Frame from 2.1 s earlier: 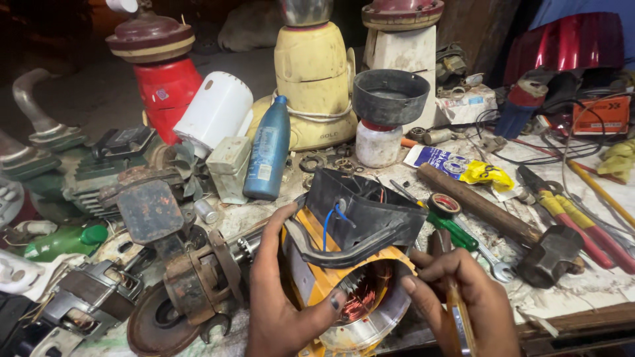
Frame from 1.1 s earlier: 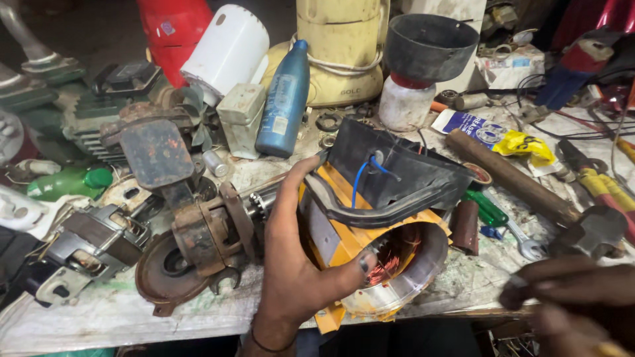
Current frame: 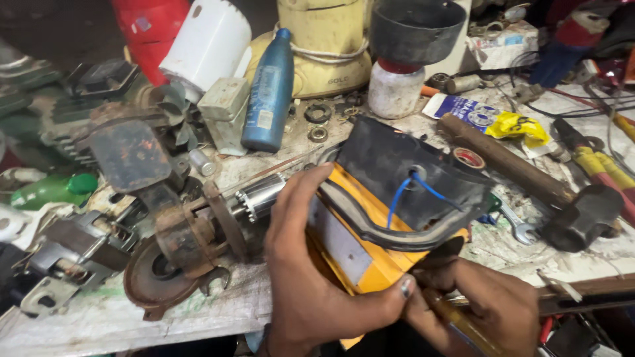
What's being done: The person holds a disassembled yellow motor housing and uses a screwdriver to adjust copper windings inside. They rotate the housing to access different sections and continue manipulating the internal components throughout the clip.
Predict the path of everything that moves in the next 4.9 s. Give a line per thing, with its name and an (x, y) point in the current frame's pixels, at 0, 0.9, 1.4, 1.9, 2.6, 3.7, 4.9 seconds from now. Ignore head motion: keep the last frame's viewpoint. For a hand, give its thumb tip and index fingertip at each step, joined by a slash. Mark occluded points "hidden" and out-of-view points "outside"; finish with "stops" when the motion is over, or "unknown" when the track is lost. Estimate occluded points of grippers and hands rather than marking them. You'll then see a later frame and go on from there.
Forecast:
yellow motor housing with black terminal box: (387, 213) (389, 213) (376, 211) (383, 200) (375, 192) (365, 192) (372, 193)
amber-handled screwdriver: (454, 322) (428, 307) (411, 315) (433, 294) (438, 285) hidden (490, 310)
sledge hammer with wooden handle: (531, 178) (531, 178) (531, 178) (531, 178) (531, 178) (602, 171) (329, 297)
left hand: (396, 274)/(321, 174) (400, 275)/(348, 170) (377, 267)/(327, 171) (387, 247)/(335, 149) (385, 231)/(331, 132) (355, 220)/(317, 129) (372, 226)/(324, 129)
right hand: (403, 287)/(430, 284) (392, 289)/(394, 258) (367, 291)/(389, 279) (386, 276)/(413, 271) (389, 271)/(411, 260) (563, 216)/(581, 194) (443, 286)/(468, 276)

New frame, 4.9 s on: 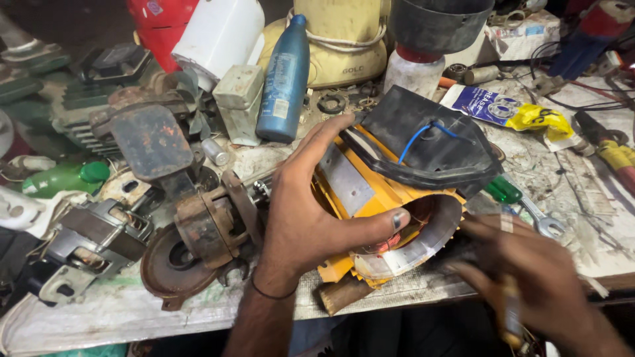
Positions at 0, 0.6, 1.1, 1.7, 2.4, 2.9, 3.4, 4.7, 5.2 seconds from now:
yellow motor housing with black terminal box: (399, 183) (431, 188) (433, 190) (429, 196) (427, 196) (430, 187) stops
amber-handled screwdriver: (509, 302) (506, 319) (470, 297) hidden hidden (500, 292) (476, 277) stops
left hand: (400, 217)/(349, 118) (449, 199)/(405, 118) (433, 233)/(393, 120) (425, 187)/(394, 122) (409, 179)/(383, 123) (418, 225)/(391, 127) (411, 240)/(390, 128) (413, 242)/(390, 138) (412, 241)/(389, 139)
right hand: (461, 278)/(487, 269) (471, 303)/(483, 287) (421, 256)/(436, 250) (433, 298)/(446, 285) (421, 302)/(429, 278) (443, 277)/(449, 249) (431, 269)/(442, 247) (426, 267)/(437, 249) (426, 264)/(440, 248)

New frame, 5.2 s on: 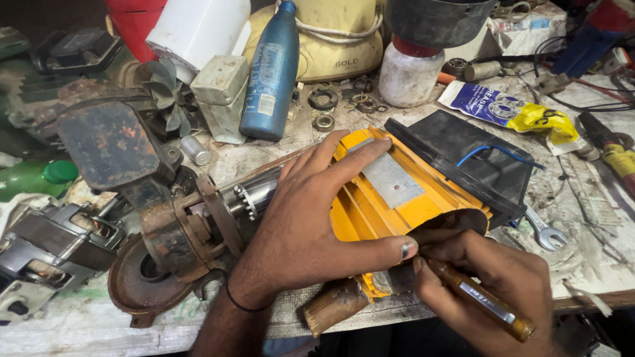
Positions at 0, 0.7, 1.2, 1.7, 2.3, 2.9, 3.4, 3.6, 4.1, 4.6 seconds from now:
yellow motor housing with black terminal box: (423, 198) (418, 198) (420, 199) (423, 198) (421, 197) (407, 196) (398, 199) (401, 201) (413, 205) (391, 189)
amber-handled screwdriver: (473, 295) (468, 312) (475, 307) (471, 303) (461, 307) outside (600, 215) (595, 198) (578, 196) (578, 196)
left hand: (403, 255)/(382, 141) (401, 251)/(383, 139) (404, 256)/(381, 140) (403, 255)/(383, 141) (402, 254)/(381, 143) (380, 250)/(369, 142) (360, 259)/(360, 147) (373, 267)/(364, 147) (356, 245)/(337, 123) (377, 241)/(327, 117)
right hand: (418, 275)/(434, 258) (414, 281)/(427, 262) (423, 264)/(438, 253) (422, 267)/(437, 252) (419, 281)/(429, 263) (584, 211)/(607, 202) (535, 217)/(537, 189) (554, 213)/(558, 171) (479, 253)/(508, 206) (442, 212)/(479, 159)

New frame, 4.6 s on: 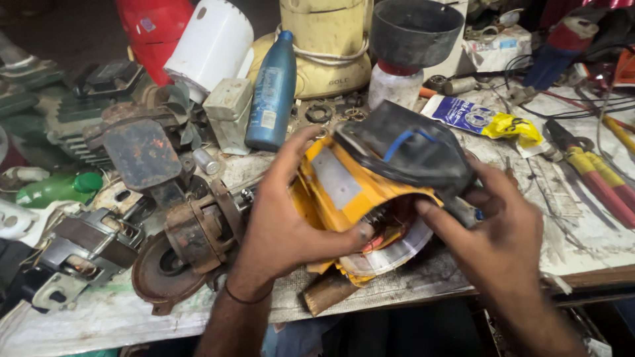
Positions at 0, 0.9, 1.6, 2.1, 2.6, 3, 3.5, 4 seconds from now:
yellow motor housing with black terminal box: (377, 188) (374, 178) (387, 198) (387, 196) stops
left hand: (363, 229)/(320, 129) (343, 215)/(283, 143) (382, 229)/(336, 152) (387, 227)/(334, 152) (391, 225)/(337, 152) (389, 227)/(336, 151) (385, 239)/(339, 151) (387, 238)/(336, 145)
right hand: (423, 208)/(452, 162) (446, 157)/(440, 133) (434, 271)/(436, 237) (390, 270)/(385, 244) (397, 266)/(391, 246) (411, 260)/(404, 235) (421, 282)/(407, 248) (413, 266)/(397, 242)

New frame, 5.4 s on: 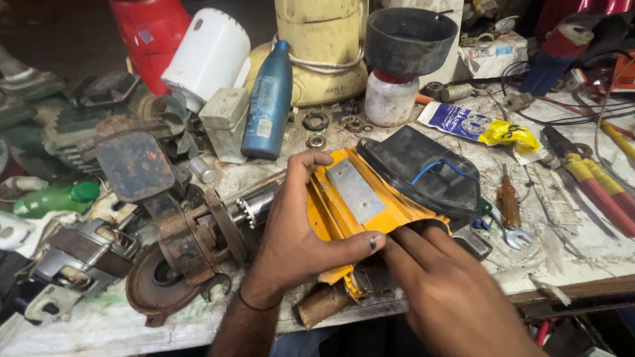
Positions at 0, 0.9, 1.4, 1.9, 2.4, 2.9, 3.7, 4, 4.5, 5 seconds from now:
right hand: (406, 279)/(382, 239) (395, 274)/(401, 235) (406, 271)/(390, 243) (405, 275)/(383, 239) (405, 281)/(386, 245) (400, 280)/(385, 235) (404, 276)/(384, 240) (409, 276)/(395, 244) (416, 269)/(391, 238) (397, 263)/(391, 236)

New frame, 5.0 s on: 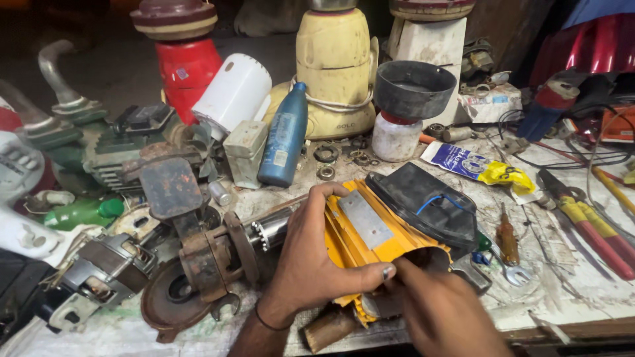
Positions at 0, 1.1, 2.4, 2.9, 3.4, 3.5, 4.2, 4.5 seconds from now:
right hand: (400, 294)/(395, 267) (410, 297)/(397, 269) (416, 302)/(400, 270) (420, 311)/(399, 269) (409, 298)/(397, 261) (408, 295)/(401, 269) (396, 288)/(395, 268) (416, 302)/(394, 264)

